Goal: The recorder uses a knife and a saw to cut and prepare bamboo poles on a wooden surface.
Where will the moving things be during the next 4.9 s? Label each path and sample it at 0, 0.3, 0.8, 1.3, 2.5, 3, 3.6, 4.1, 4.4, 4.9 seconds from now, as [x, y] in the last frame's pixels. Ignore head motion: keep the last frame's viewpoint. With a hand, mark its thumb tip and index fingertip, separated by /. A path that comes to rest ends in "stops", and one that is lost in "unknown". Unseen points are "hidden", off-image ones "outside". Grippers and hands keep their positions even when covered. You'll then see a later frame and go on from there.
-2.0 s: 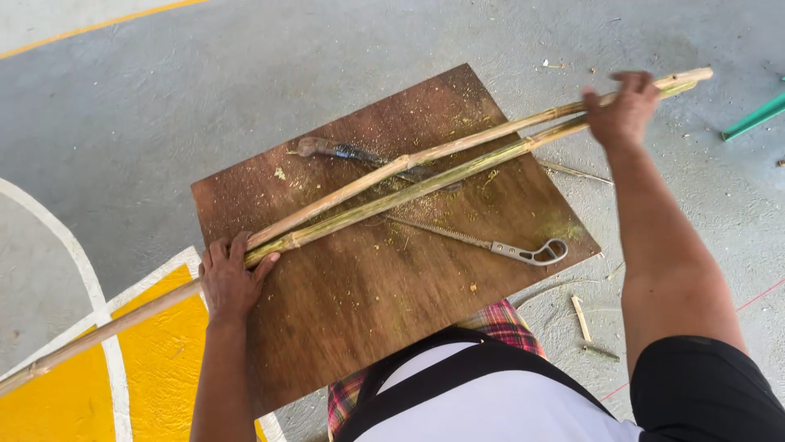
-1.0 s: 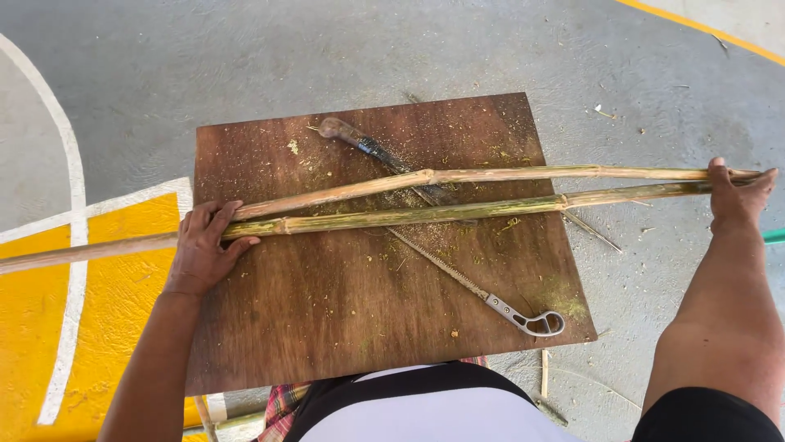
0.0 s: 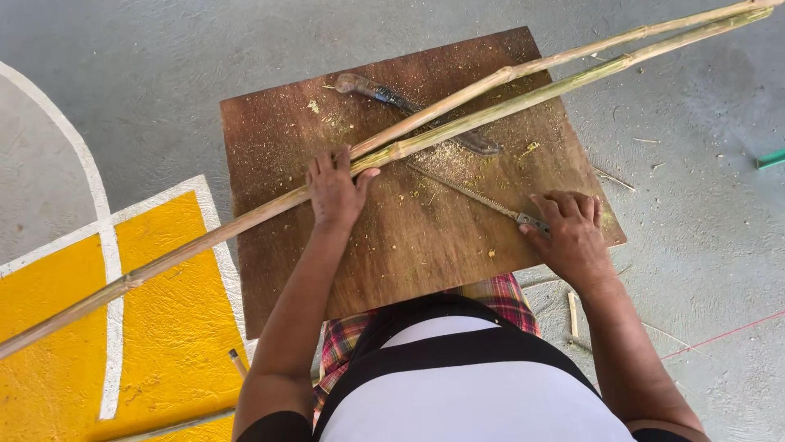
long bamboo pole: [383, 156] [384, 159] [383, 166] [375, 163] [376, 162] [374, 163] [372, 167] stops
shorter bent bamboo pole: [558, 59] [546, 66] [542, 82] [512, 79] [513, 86] [508, 87] [503, 93] [568, 80] stops
hand saw with silver handle: [509, 212] [515, 214] [474, 237] [393, 227] [382, 226] [366, 206] [362, 195] [371, 213] [369, 206] [366, 212]
left hand: [370, 173]/[344, 148] [370, 176]/[347, 146] [366, 185]/[342, 131] [366, 182]/[311, 121] [356, 175]/[316, 120] [356, 175]/[312, 120] [355, 175]/[307, 120] [353, 175]/[309, 119] [352, 179]/[315, 125] [348, 181]/[321, 128]
right hand: [523, 230]/[535, 197] [534, 232]/[539, 209] [485, 252]/[481, 231] [419, 266]/[408, 220] [408, 278]/[402, 224] [393, 249]/[385, 202] [385, 237]/[380, 194] [393, 255]/[388, 209] [393, 253]/[387, 206] [388, 254]/[381, 211]

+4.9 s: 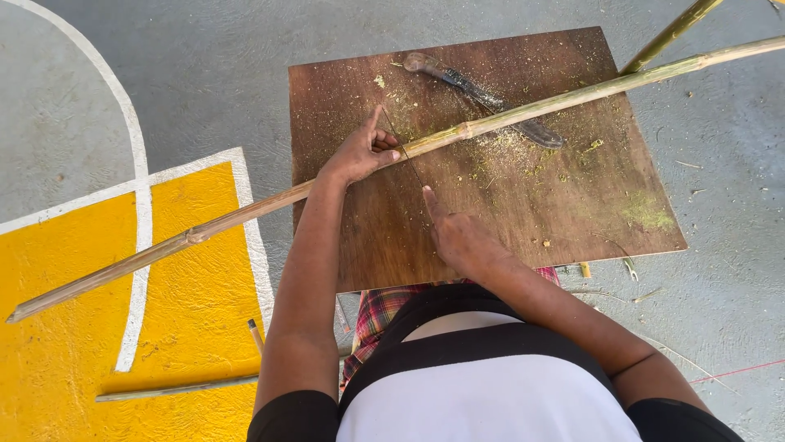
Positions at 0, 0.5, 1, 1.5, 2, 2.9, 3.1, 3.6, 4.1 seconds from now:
long bamboo pole: [420, 146] [423, 144] [442, 143] [443, 141] [440, 143] [442, 141] [441, 141] [440, 143] [446, 145]
hand saw with silver handle: [422, 184] [427, 181] [449, 175] [457, 183] [455, 190] [445, 168] [440, 156] [439, 156] [552, 228]
left hand: [399, 157]/[378, 102] [400, 165]/[386, 146] [415, 162]/[417, 140] [424, 157]/[416, 139] [429, 152]/[422, 139] [428, 150]/[424, 139] [428, 152]/[424, 139] [426, 153]/[423, 142] [427, 166]/[425, 141]
right hand: [437, 230]/[435, 186] [440, 228]/[440, 184] [468, 222]/[464, 177] [467, 217]/[465, 183] [469, 232]/[466, 192] [458, 206]/[456, 167] [455, 197]/[452, 159] [454, 196]/[453, 162] [567, 247]/[571, 226]

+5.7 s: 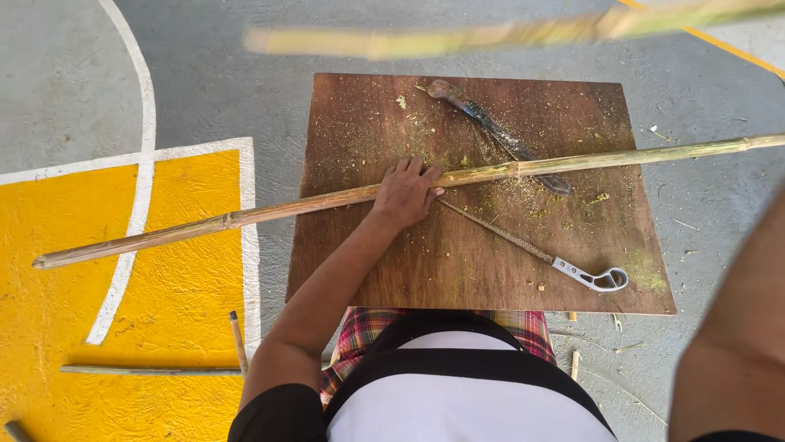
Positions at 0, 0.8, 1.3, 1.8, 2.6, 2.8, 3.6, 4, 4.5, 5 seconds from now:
long bamboo pole: [456, 178] [458, 171] [448, 140] [428, 153] [457, 182] [458, 176] [461, 186] [482, 149] [434, 174] [417, 148]
shorter bent bamboo pole: hidden [463, 149] [463, 151] [475, 175] [492, 209] [492, 209] [497, 212] [507, 188] [506, 190] [501, 184]
hand saw with silver handle: [546, 257] [546, 257] [546, 257] [546, 257] [546, 257] [533, 273] [608, 226] [609, 237] [601, 232] [473, 208]
left hand: [438, 191]/[437, 168] [431, 181]/[435, 159] [426, 162]/[422, 138] [407, 175]/[397, 150] [439, 193]/[433, 170] [440, 191]/[431, 174] [441, 194]/[441, 172] [458, 162]/[467, 140] [409, 188]/[403, 174] [397, 166]/[384, 157]

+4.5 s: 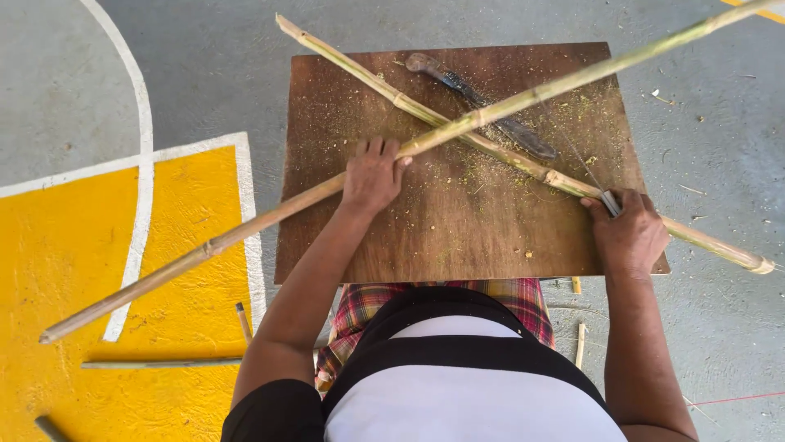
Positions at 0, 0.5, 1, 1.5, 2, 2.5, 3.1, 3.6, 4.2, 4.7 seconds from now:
long bamboo pole: [427, 141] [408, 118] [410, 115] [410, 117] [421, 121] [423, 106] stops
shorter bent bamboo pole: [500, 152] [492, 140] [492, 140] [492, 148] [496, 141] [502, 135] stops
hand saw with silver handle: [599, 184] [468, 169] [515, 115] [539, 134] [553, 141] [460, 130] [441, 156] [449, 174] [425, 127] [422, 118]
left hand: [403, 158]/[396, 144] [389, 137]/[376, 130] [395, 131]/[378, 131] [400, 132]/[384, 128] [408, 132]/[394, 130] [402, 102]/[392, 135] [406, 97]/[390, 131] [408, 98]/[387, 133] [408, 98]/[393, 134] [401, 96]/[390, 133]
right hand: [584, 201]/[615, 196] [491, 193]/[482, 167] [512, 155]/[514, 120] [521, 181]/[542, 162] [530, 178]/[553, 163] [467, 148]/[467, 107] [448, 177]/[448, 144] [456, 197]/[456, 168] [433, 148]/[430, 121] [427, 142]/[425, 115]

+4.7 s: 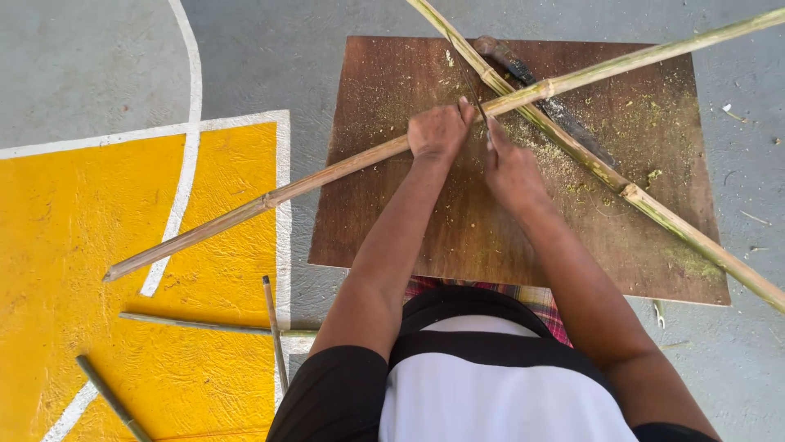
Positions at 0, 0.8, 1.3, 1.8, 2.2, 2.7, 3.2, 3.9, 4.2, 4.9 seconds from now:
hand saw with silver handle: [486, 123] [490, 128] [511, 187] [517, 196] [520, 200] [508, 175] [515, 188] [509, 181] [480, 125] [493, 160]
left hand: [466, 98]/[449, 135] [469, 105]/[453, 132] [468, 105]/[451, 143] [468, 106]/[449, 141] [470, 104]/[449, 141] [470, 104]/[449, 135] [468, 103]/[453, 129] [463, 106]/[446, 143] [462, 108]/[443, 144] [461, 116]/[446, 133]
right hand: [494, 149]/[494, 120] [500, 163]/[500, 131] [511, 214]/[520, 175] [528, 236]/[534, 205] [533, 237]/[536, 208] [516, 205]/[520, 176] [523, 217]/[527, 186] [519, 209]/[518, 178] [491, 153]/[492, 123] [501, 186]/[503, 153]

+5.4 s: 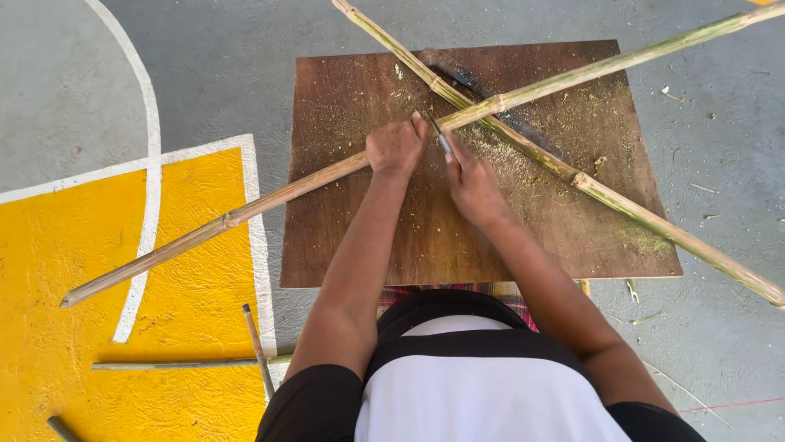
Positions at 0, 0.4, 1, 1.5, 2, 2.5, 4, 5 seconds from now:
hand saw with silver handle: [440, 135] [446, 144] [442, 141] [458, 161] [465, 176] [473, 196] [482, 165] [612, 207]
right hand: [454, 165]/[451, 134] [461, 174]/[460, 143] [459, 169]/[456, 141] [471, 185]/[467, 157] [484, 207]/[481, 181] [489, 223]/[486, 195] [505, 192]/[494, 170] [661, 215]/[645, 221]

